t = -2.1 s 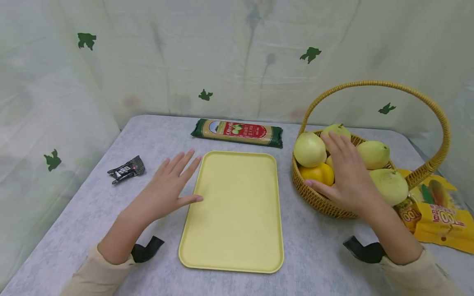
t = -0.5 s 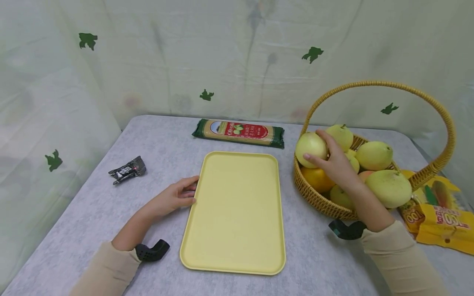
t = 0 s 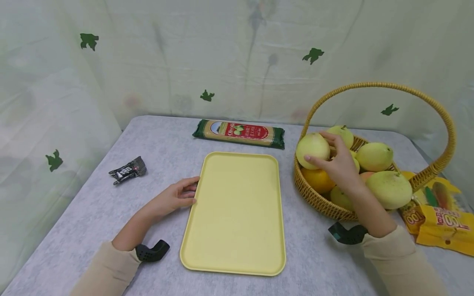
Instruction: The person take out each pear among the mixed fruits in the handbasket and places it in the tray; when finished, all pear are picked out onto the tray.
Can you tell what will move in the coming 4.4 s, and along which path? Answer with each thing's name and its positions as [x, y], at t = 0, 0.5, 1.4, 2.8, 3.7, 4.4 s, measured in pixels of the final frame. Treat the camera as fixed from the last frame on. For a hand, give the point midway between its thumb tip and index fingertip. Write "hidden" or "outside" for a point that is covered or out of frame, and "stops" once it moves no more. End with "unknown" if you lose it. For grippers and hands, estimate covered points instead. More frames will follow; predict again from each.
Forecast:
pale green pear: [313, 150] [270, 148] [231, 160] stops
right hand: [306, 143] [267, 145] [224, 156] [334, 167] [383, 177] [380, 180]

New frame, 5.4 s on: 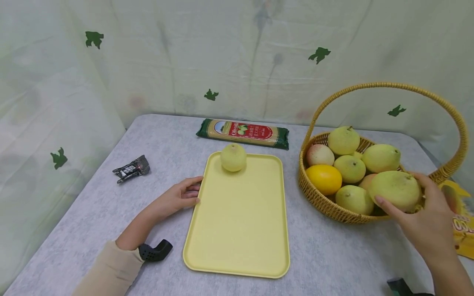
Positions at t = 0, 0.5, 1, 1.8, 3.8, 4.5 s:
pale green pear: [395, 191] [338, 169] [265, 157] [261, 161] stops
right hand: [386, 185] [331, 168] [258, 153] [254, 155] [344, 122] [337, 130]

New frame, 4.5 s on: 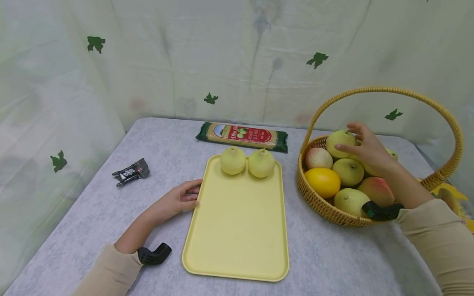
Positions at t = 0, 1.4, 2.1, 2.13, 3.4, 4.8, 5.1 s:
pale green pear: [341, 144] [342, 142] [305, 144] [300, 145] [233, 186] stops
right hand: [335, 133] [333, 133] [296, 137] [291, 138] [223, 178] [371, 145] [376, 146]

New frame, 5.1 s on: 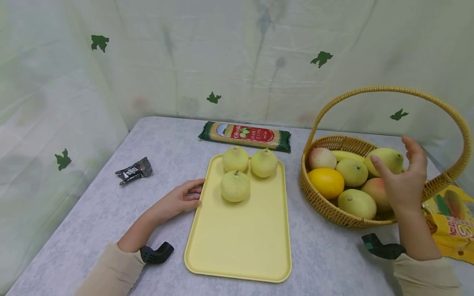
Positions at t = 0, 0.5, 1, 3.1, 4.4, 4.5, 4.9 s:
pale green pear: [385, 162] [385, 162] [384, 162] [275, 188] [267, 189] stops
right hand: [381, 147] [381, 150] [382, 154] [265, 182] [332, 162] [340, 161] [352, 159]

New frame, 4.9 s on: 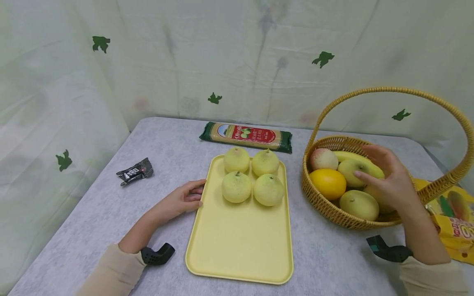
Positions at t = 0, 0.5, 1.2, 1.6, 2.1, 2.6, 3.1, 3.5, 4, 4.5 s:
pale green pear: [354, 173] [354, 173] [353, 172] [354, 173] [362, 167] [353, 163] [274, 209] [250, 225] [236, 228] [235, 227]
right hand: [354, 159] [351, 163] [345, 168] [342, 168] [350, 162] [343, 159] [263, 203] [237, 221] [222, 224] [242, 214]

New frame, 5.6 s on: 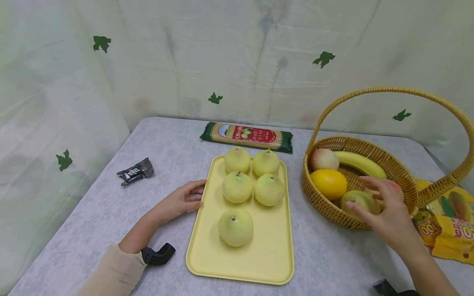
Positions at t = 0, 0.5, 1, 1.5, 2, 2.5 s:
pale green pear: [361, 205] [360, 205] [358, 205] [362, 201] [318, 212] [283, 225]
right hand: [346, 190] [345, 193] [341, 196] [349, 189] [310, 201] [270, 216]

